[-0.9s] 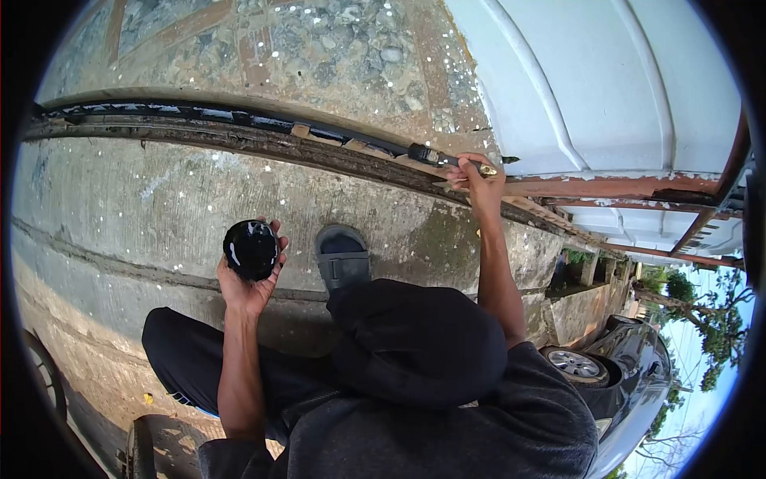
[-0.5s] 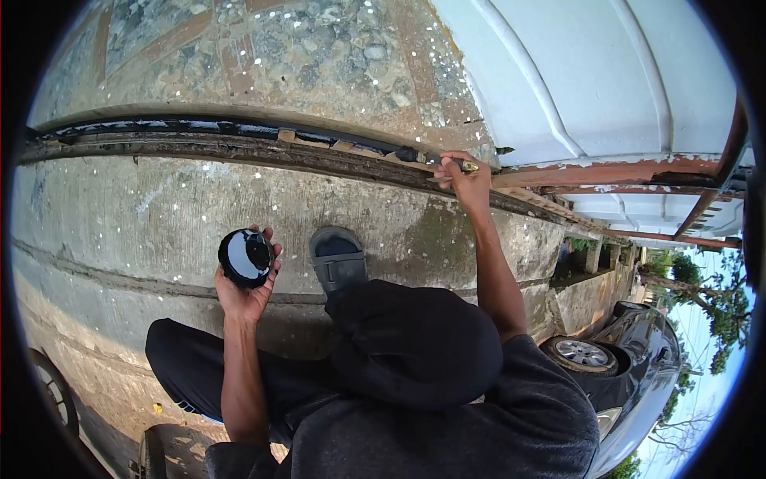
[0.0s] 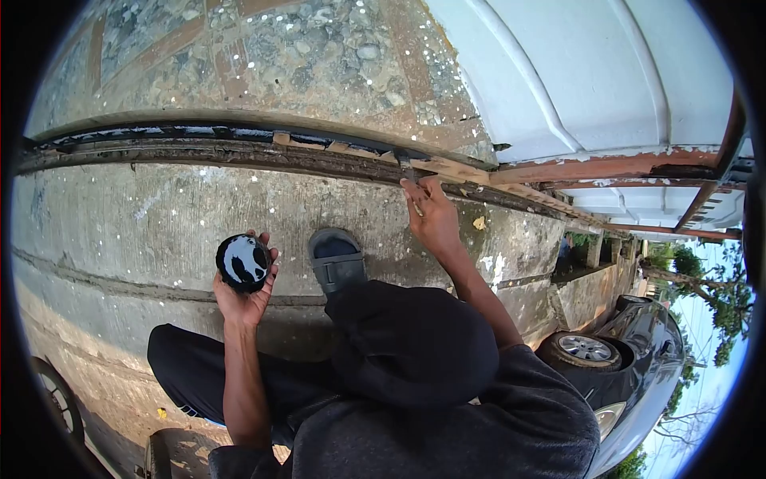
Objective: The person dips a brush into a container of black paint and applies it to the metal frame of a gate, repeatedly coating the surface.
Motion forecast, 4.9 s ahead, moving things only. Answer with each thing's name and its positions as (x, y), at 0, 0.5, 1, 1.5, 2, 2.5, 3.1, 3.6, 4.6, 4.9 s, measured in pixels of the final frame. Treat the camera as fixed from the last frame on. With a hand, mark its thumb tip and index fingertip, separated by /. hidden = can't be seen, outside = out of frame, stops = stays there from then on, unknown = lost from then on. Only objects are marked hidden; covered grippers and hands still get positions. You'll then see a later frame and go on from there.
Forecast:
small round black paint container: (243, 263) (242, 263) (245, 266) (242, 276) (240, 278) (240, 261) (239, 251) (184, 278) (200, 313) (183, 316)
paintbrush: (410, 181) (425, 182) (407, 155) (328, 136) (396, 181) (396, 171) (397, 164) (310, 119) (422, 180) (362, 177)
left hand: (226, 251)/(250, 232) (229, 252)/(252, 233) (229, 255)/(250, 235) (223, 264)/(249, 244) (219, 264)/(247, 245) (225, 246)/(251, 226) (219, 233)/(247, 211) (159, 268)/(186, 240) (179, 299)/(207, 284) (163, 299)/(191, 281)
right hand: (410, 202)/(405, 180) (430, 193)/(429, 184) (411, 162)/(410, 151) (332, 136)/(330, 127) (397, 189)/(398, 177) (388, 177)/(390, 166) (394, 172)/(397, 157) (298, 128)/(312, 119) (435, 158)/(423, 164) (394, 192)/(387, 186)

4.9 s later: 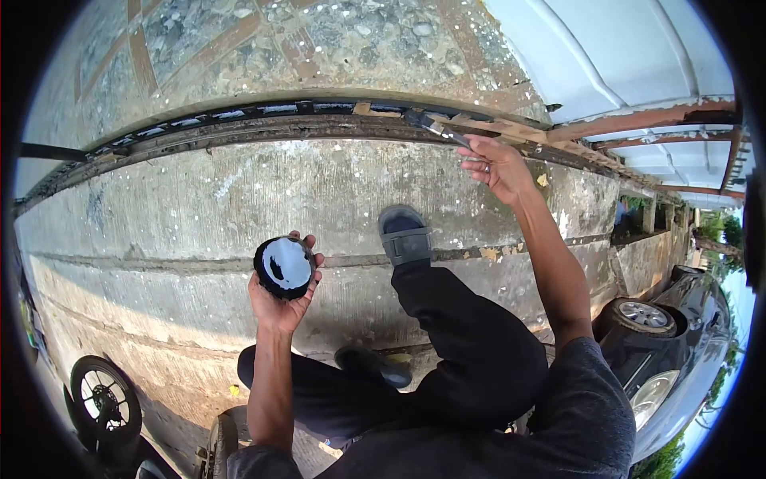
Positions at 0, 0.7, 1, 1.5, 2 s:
small round black paint container: (285, 267) (312, 248) (306, 253) (321, 243) (348, 201)
paintbrush: (445, 132) (416, 131) (420, 152) (426, 147) (458, 147)
left hand: (263, 252)/(294, 233) (291, 231)/(321, 215) (286, 236)/(314, 219) (301, 225)/(329, 209) (326, 185)/(360, 174)
right hand: (475, 141)/(466, 139) (419, 151)/(418, 140) (423, 168)/(423, 166) (426, 149)/(426, 156) (476, 159)/(468, 155)

